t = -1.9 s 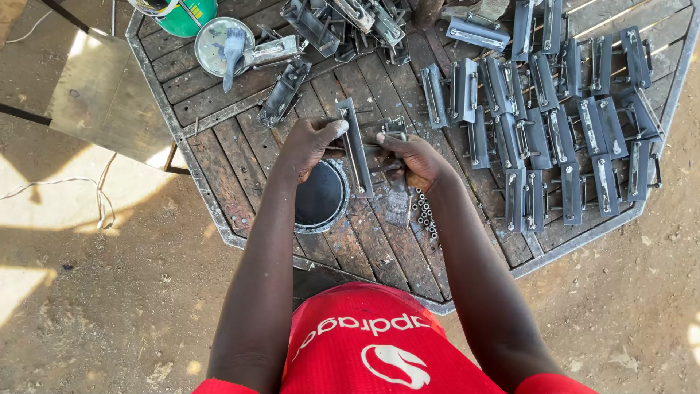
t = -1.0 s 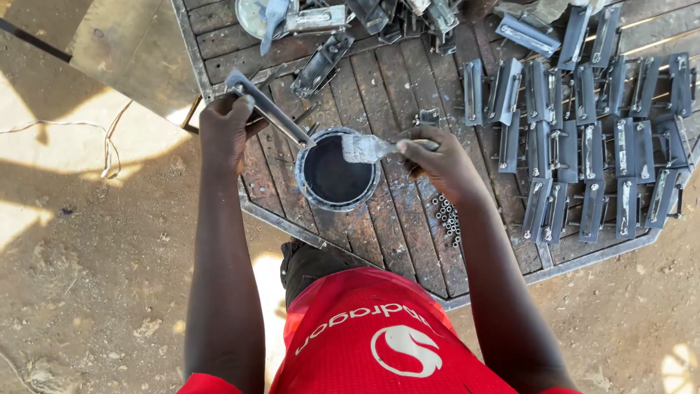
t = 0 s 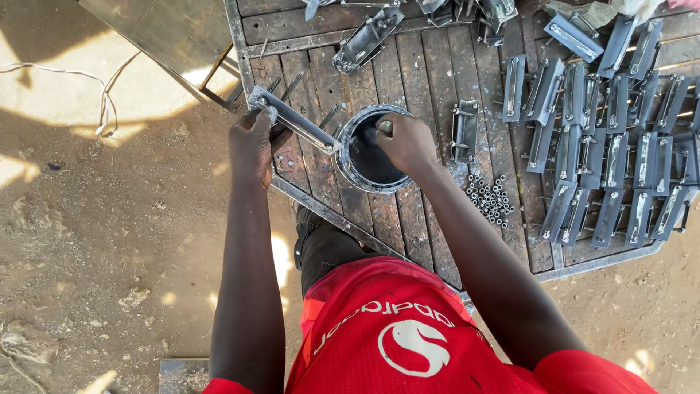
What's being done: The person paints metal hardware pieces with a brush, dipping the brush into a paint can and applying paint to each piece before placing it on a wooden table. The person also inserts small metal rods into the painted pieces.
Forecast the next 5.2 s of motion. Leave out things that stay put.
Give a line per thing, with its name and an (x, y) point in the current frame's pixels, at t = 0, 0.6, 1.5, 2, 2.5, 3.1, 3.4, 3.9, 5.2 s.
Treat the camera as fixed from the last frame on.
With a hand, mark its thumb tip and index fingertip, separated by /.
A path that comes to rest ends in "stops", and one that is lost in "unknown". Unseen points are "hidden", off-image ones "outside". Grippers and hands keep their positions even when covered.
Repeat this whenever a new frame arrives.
grey painted metal bracket: (295, 120) (311, 111) (328, 94) (335, 90) (340, 87) (331, 89) (350, 99) (343, 98) (360, 95)
paint brush: (378, 129) (413, 138) (424, 119) (418, 131) (432, 110) (461, 120) (448, 119) (452, 120) (463, 124)
left hand: (270, 109)/(269, 112) (280, 98)/(288, 111) (286, 93)/(313, 115) (300, 93)/(323, 110) (303, 86)/(330, 105) (305, 85)/(299, 86) (320, 94)/(316, 90) (310, 97)/(309, 77) (327, 94)/(324, 72)
right hand: (380, 134)/(378, 129) (426, 143)/(427, 132) (439, 146)/(437, 135) (433, 154)/(433, 141) (447, 137)/(450, 124) (498, 120)/(497, 126) (478, 114)/(477, 117) (482, 117)/(481, 120) (494, 120)/(492, 123)

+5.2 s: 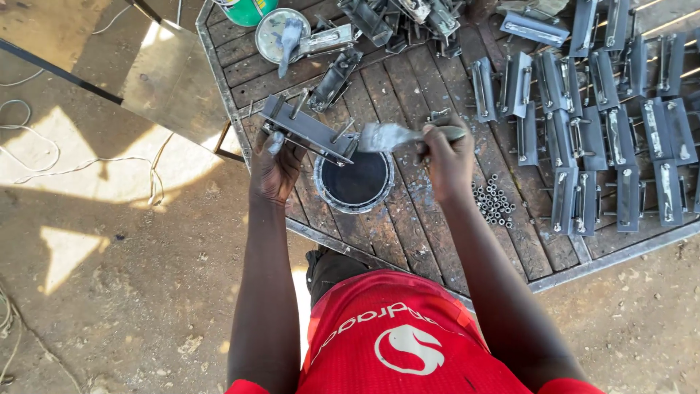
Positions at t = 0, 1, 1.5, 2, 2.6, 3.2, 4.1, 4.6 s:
grey painted metal bracket: (310, 130) (328, 122) (356, 113) (398, 96) (457, 122) (494, 138) (510, 143) (510, 143)
paint brush: (400, 136) (458, 144) (444, 145) (468, 131) (520, 177) (537, 194) (432, 109) (404, 117)
left hand: (280, 135)/(273, 119) (311, 115)/(286, 122) (338, 99)/(337, 115) (379, 77)/(371, 100) (451, 111)/(446, 129) (432, 139)/(429, 146) (367, 77)/(357, 79) (337, 95)/(330, 89)
right hand: (427, 126)/(427, 129) (450, 139)/(445, 138) (378, 142)/(380, 127) (396, 116)/(398, 103) (465, 150)/(472, 136) (495, 161)/(509, 150) (424, 114)/(429, 103) (393, 126)/(393, 119)

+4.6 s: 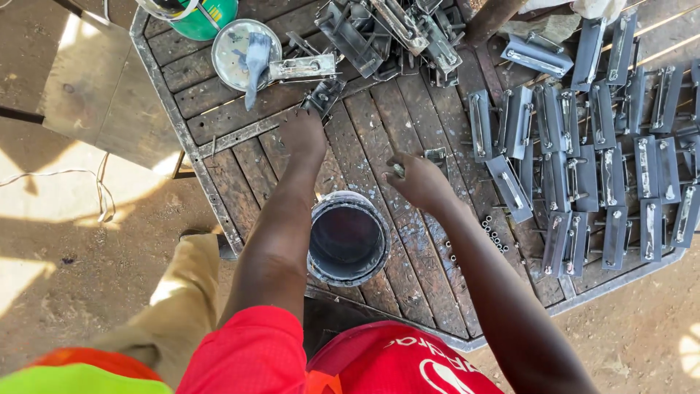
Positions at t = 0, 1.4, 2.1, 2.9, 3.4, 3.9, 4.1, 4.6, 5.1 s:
paint brush: (398, 170) (399, 185) (355, 204) (347, 196) stops
unpainted metal bracket with bolts: (322, 98) (301, 200) (296, 262) (309, 276) (292, 268) (286, 270) (279, 277) (272, 301) (265, 310)
left hand: (315, 123)/(306, 115) (292, 173)/(304, 178) (269, 233)/(304, 246) (287, 243)/(320, 249) (268, 240)/(287, 239) (253, 257)/(272, 252) (245, 260)/(262, 246) (243, 287)/(261, 279) (239, 302)/(239, 270)
right hand: (386, 182)/(385, 168) (446, 157)/(413, 165) (375, 245)/(385, 226) (332, 231)/(332, 221) (309, 262)/(296, 238) (286, 291)/(273, 273) (272, 293)/(262, 272) (270, 316)/(255, 299) (259, 310)/(251, 293)

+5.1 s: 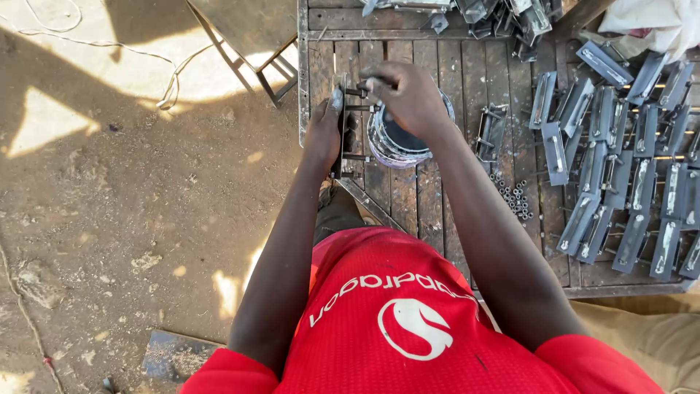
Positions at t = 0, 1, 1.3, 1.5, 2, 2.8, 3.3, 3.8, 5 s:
unpainted metal bracket with bolts: (340, 131) (343, 136) (334, 113) (323, 98) (299, 80) (327, 89) (352, 125) (363, 129) (360, 130)
open can of grey paint: (405, 130) (415, 126) (404, 120) (394, 100) (380, 29) stops
left hand: (332, 102)/(329, 99) (335, 107)/(345, 119) (323, 85)/(332, 98) (312, 66)/(322, 81) (290, 54)/(300, 66) (319, 61)/(331, 72) (336, 99)/(343, 111) (355, 100)/(359, 108) (352, 104)/(360, 119)
right hand: (367, 81)/(362, 75) (431, 144)/(437, 146) (427, 142)/(435, 139) (417, 120)/(430, 121) (403, 50)/(412, 55) (376, 70)/(374, 76) (372, 70)/(368, 69) (393, 88)/(394, 84) (382, 89)/(382, 98)

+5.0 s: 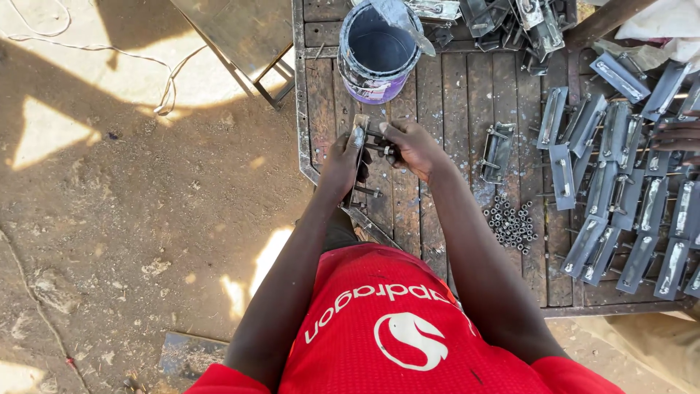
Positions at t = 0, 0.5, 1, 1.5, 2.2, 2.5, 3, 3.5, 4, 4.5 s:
left hand: (349, 135)/(358, 147) (352, 136)/(363, 145) (336, 140)/(348, 150) (336, 142)/(346, 148) (335, 142)/(345, 150) (338, 141)/(347, 148) (345, 138)/(352, 144) (353, 141)/(353, 155) (356, 139)/(351, 151) (351, 134)/(351, 146)
right hand: (379, 127)/(380, 133) (389, 123)/(383, 137) (366, 141)/(374, 148) (363, 155)/(363, 135) (360, 145)/(369, 143) (370, 151)/(371, 148) (374, 140)/(374, 146) (375, 162)/(378, 154) (372, 152)/(381, 149) (377, 140)/(373, 149)

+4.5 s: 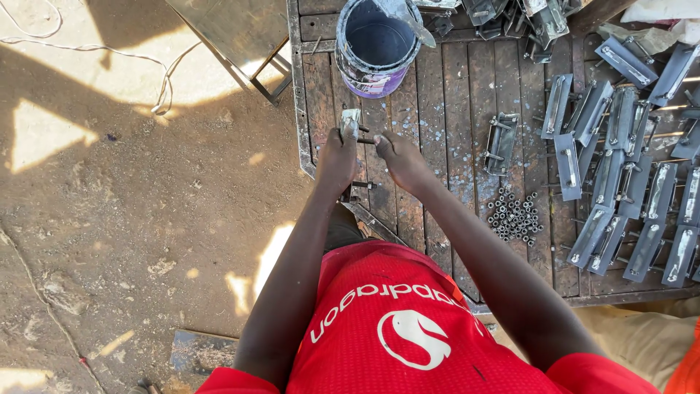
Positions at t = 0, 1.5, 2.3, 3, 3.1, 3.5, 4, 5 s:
left hand: (351, 130)/(352, 142) (356, 136)/(351, 147) (362, 132)/(355, 142) (362, 134)/(355, 148) (363, 135)/(355, 149) (360, 132)/(357, 144) (363, 136)/(356, 144) (372, 137)/(362, 150)
right hand: (378, 135)/(374, 145) (386, 155)/(382, 145) (385, 141)/(377, 165) (376, 157)/(382, 154) (382, 153)/(383, 145) (382, 158)/(386, 158) (381, 154)/(386, 150) (389, 148)/(387, 167)

